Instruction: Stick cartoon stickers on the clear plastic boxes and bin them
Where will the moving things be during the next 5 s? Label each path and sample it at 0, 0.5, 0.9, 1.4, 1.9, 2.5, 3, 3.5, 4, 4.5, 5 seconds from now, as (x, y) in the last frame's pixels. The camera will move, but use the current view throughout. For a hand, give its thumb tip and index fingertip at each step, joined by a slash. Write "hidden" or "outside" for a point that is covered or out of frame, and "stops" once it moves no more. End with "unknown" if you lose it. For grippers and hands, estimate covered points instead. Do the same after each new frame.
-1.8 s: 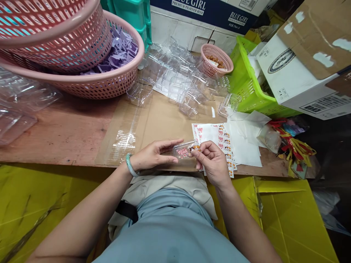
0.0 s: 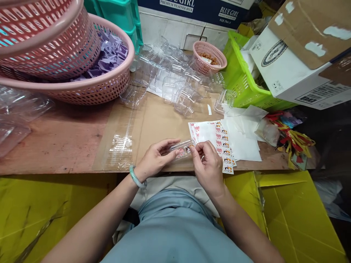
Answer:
clear plastic box: (181, 149) (182, 150) (182, 149) (182, 149) (184, 147) (181, 137) (179, 137) (182, 155) stops
cartoon sticker: (184, 152) (184, 152) (183, 151) (182, 151) (183, 149) (195, 142) (196, 131) (193, 141) (185, 155) stops
left hand: (182, 152)/(182, 142) (181, 153)/(182, 141) (181, 154)/(182, 141) (182, 162)/(181, 141) (187, 155)/(185, 141) (186, 147)/(186, 148) (177, 140)/(176, 131) (181, 158)/(182, 147) (181, 166)/(183, 146) stops
right hand: (193, 148)/(196, 155) (194, 145)/(198, 154) (194, 145)/(197, 153) (194, 147)/(197, 155) (192, 150)/(193, 157) (205, 143)/(210, 146) (204, 136)/(205, 139) (200, 140)/(199, 143) (188, 153)/(192, 158) (186, 155)/(191, 160) (185, 156)/(190, 160)

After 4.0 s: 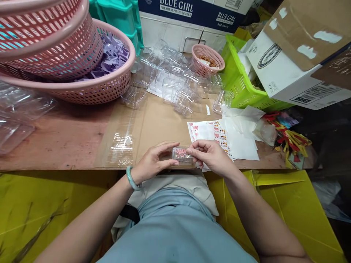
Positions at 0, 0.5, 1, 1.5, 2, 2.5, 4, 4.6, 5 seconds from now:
clear plastic box: (182, 155) (182, 156) (182, 155) (182, 155) (179, 155) (182, 157) (96, 123) stops
clear plastic box: hidden hidden hidden hidden hidden hidden (164, 127) (157, 117) (157, 117)
cartoon sticker sheet: (211, 134) (211, 134) (211, 134) (211, 134) (211, 134) (211, 134) (211, 134) (222, 146) (223, 143)
cartoon sticker: (184, 153) (183, 155) (183, 155) (183, 155) (182, 156) (185, 157) (100, 126) stops
left hand: (179, 163)/(182, 144) (178, 165)/(180, 145) (178, 165)/(180, 145) (178, 165)/(180, 145) (179, 153)/(178, 146) (178, 155)/(175, 147) (162, 135)/(156, 120) (192, 163)/(188, 162) (196, 152)/(191, 157)
right hand: (186, 150)/(190, 155) (184, 152)/(189, 157) (183, 152)/(188, 157) (182, 154)/(188, 157) (185, 153)/(188, 157) (204, 150)/(209, 146) (162, 147)/(153, 141) (207, 172)/(202, 162) (215, 168)/(207, 161)

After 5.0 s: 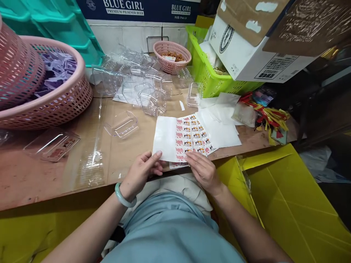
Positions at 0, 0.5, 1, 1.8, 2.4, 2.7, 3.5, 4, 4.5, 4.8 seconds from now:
clear plastic box: (122, 125) (122, 125) (122, 125) (122, 125) (122, 125) (122, 125) (120, 125) (135, 139) stops
cartoon sticker sheet: (182, 138) (183, 137) (190, 134) (188, 132) (187, 132) (181, 130) stops
cartoon sticker: hidden hidden hidden hidden (215, 139) (203, 136) (161, 126) (151, 131) (136, 140) (131, 141)
left hand: (163, 153)/(163, 158) (181, 151)/(181, 144) (192, 149)/(189, 139) (195, 147)/(194, 142) (192, 143)/(194, 147) (192, 150)/(200, 157) (113, 123)/(111, 117) (130, 148)/(127, 132) (137, 152)/(135, 133) (136, 153)/(134, 133)
right hand: (191, 164)/(181, 158) (184, 159)/(182, 152) (191, 157)/(191, 146) (195, 154)/(194, 146) (222, 137)/(220, 136) (201, 149)/(201, 140) (168, 129)/(169, 127) (153, 137)/(156, 134) (144, 139)/(149, 145) (140, 140)/(148, 149)

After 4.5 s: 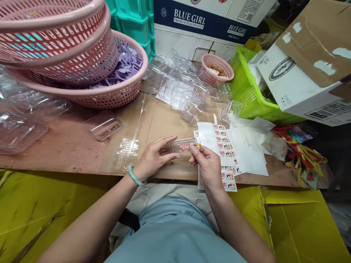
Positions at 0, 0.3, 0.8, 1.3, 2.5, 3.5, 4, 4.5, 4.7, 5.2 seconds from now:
clear plastic box: (182, 147) (182, 146) (182, 146) (182, 146) (182, 145) (122, 131) stops
clear plastic box: hidden hidden hidden hidden hidden hidden (194, 113) (187, 131) (184, 136) (171, 127)
clear plastic box: hidden hidden hidden hidden hidden hidden hidden (189, 137) (188, 142) (199, 109)
cartoon sticker: (190, 147) (187, 147) (186, 147) (186, 146) (183, 148) (125, 134) stops
left hand: (180, 156)/(178, 137) (179, 157)/(178, 137) (177, 159)/(177, 138) (177, 158)/(177, 138) (181, 148)/(177, 142) (124, 142)/(124, 129) (196, 141)/(197, 136) (178, 129)/(171, 122) (179, 129)/(174, 123) (162, 127)/(157, 123)
right hand: (191, 146)/(190, 152) (187, 146)/(189, 156) (185, 147)/(188, 156) (185, 146)/(188, 156) (188, 146)/(188, 150) (162, 143)/(154, 135) (206, 110)/(207, 106) (191, 145)/(186, 141) (191, 153)/(184, 151) (203, 111)/(200, 105)

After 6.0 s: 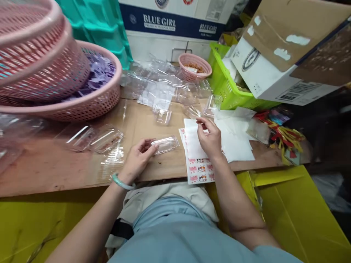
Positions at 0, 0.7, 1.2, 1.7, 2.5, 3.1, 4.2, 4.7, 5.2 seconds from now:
cartoon sticker sheet: (196, 140) (210, 144) (208, 145) (209, 142) (208, 142) (207, 143) (205, 142) (206, 140) (204, 144)
left hand: (157, 145)/(156, 141) (202, 167)/(203, 166) (201, 157)/(199, 154) (206, 155)/(203, 150) (208, 156)/(206, 153) (208, 155)/(207, 152) (209, 156)/(208, 152) (208, 155)/(206, 150) (208, 155)/(204, 148)
right hand: (201, 126)/(196, 119) (203, 165)/(200, 156) (212, 167)/(211, 156) (205, 159)/(205, 152) (211, 156)/(208, 151) (213, 155)/(210, 151) (210, 157)/(209, 152) (209, 157)/(206, 151) (222, 150)/(218, 149)

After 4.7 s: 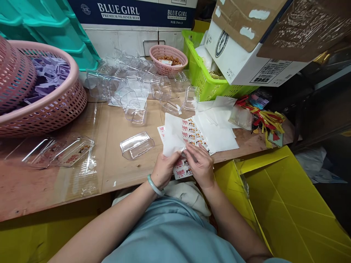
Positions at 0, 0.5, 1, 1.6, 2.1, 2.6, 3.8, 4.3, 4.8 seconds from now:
cartoon sticker: hidden (195, 145) (176, 149) (145, 156) (135, 141) (134, 148) (133, 149) (135, 152) (140, 153)
left hand: (183, 151)/(183, 146) (184, 151)/(182, 144) (176, 155)/(184, 156) (136, 165)/(141, 166) (130, 158)/(129, 138) (130, 163)/(131, 140) (130, 160)/(133, 142) (129, 153)/(132, 145) (129, 158)/(132, 147)
right hand: (187, 152)/(182, 146) (200, 143)/(197, 142) (181, 161)/(176, 154) (151, 148)/(151, 151) (130, 140)/(138, 146) (129, 147)/(137, 151) (126, 148)/(134, 151) (136, 150)/(139, 154) (140, 148)/(148, 138)

